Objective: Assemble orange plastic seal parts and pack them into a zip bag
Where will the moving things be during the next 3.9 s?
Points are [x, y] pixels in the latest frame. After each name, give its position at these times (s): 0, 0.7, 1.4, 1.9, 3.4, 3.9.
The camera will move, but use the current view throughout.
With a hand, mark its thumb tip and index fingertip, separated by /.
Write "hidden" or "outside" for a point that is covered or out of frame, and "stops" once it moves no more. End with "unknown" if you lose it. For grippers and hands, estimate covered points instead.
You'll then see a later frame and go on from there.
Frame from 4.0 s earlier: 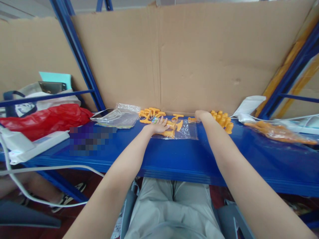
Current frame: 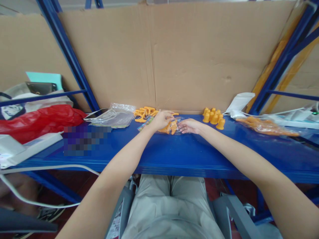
right hand: [178, 125]/[177, 125] [176, 125]/[176, 124] [175, 125]/[174, 122] [175, 125]/[174, 122] [176, 130]/[173, 128] [184, 113]/[180, 112]

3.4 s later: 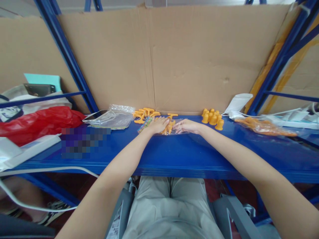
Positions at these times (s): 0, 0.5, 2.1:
right hand: [176, 131]/[173, 129] [184, 114]/[179, 113] unknown

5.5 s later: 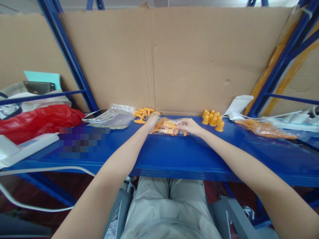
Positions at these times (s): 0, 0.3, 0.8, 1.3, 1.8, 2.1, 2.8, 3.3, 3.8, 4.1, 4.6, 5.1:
orange T-shaped seal part: [184, 131] [184, 131] [183, 131] [180, 129] [178, 128] [178, 127] [177, 127] hidden hidden hidden hidden hidden
left hand: [157, 113]/[159, 114] [160, 115]/[161, 117] [157, 116]/[156, 118] [162, 116]/[156, 121] [164, 120]/[157, 123] [166, 121]/[163, 121] [167, 121]/[166, 121] [167, 122]/[167, 123] [167, 124]/[168, 125] [167, 121]/[169, 123] [168, 124]/[169, 126] [168, 125]/[169, 126]
right hand: [176, 127]/[176, 127] [181, 127]/[176, 126] [180, 129]/[183, 127] [177, 125]/[179, 123] [176, 125]/[179, 121] [178, 124]/[178, 121] [177, 128]/[176, 123] [177, 131]/[177, 130] [179, 131]/[181, 133] [179, 130]/[180, 132] [177, 130]/[179, 131] [179, 118]/[180, 126]

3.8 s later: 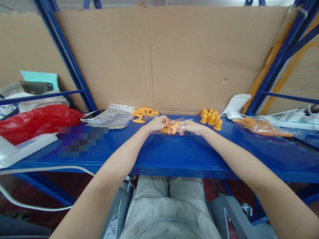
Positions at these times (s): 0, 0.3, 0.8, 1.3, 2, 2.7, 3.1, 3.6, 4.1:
clear zip bag of orange parts: [168, 127] [169, 127] [170, 127] [170, 127] [170, 125] [170, 126] [175, 130] stops
left hand: [165, 123]/[167, 124] [166, 121]/[168, 122] [167, 124]/[167, 125] [166, 124]/[168, 125] [164, 118]/[165, 122] [164, 123]/[162, 124] [163, 120]/[163, 120] [164, 122]/[163, 122] [163, 119]/[162, 119]
right hand: [177, 130]/[179, 132] [177, 129]/[179, 131] [176, 129]/[178, 130] [178, 117]/[178, 125] [183, 118]/[186, 121] [183, 117]/[188, 127] [186, 119]/[188, 118] [183, 118]/[184, 118] [184, 121]/[184, 119]

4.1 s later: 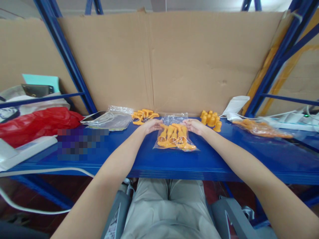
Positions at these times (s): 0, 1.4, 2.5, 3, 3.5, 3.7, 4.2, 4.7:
left hand: [163, 121]/[162, 121] [162, 127]/[161, 123] [158, 124]/[161, 127] [166, 124]/[161, 128] [170, 124]/[177, 125] [174, 125]/[175, 122] [177, 124]/[178, 123] [175, 122]/[176, 120]
right hand: [184, 122]/[184, 121] [182, 126]/[185, 124] [189, 125]/[187, 127] [182, 120]/[185, 126] [183, 124]/[174, 123] [181, 125]/[173, 123] [178, 125]/[179, 128] [178, 123]/[176, 122]

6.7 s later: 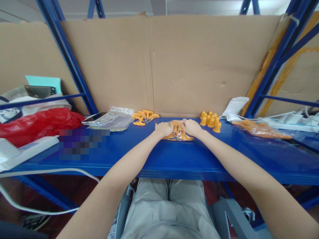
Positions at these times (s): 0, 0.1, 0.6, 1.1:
left hand: [172, 124]/[168, 127] [172, 124]/[168, 127] [169, 124]/[167, 126] [174, 124]/[174, 123]
right hand: [183, 123]/[183, 124] [183, 123]/[183, 123] [181, 125]/[184, 131] [177, 128]/[180, 132]

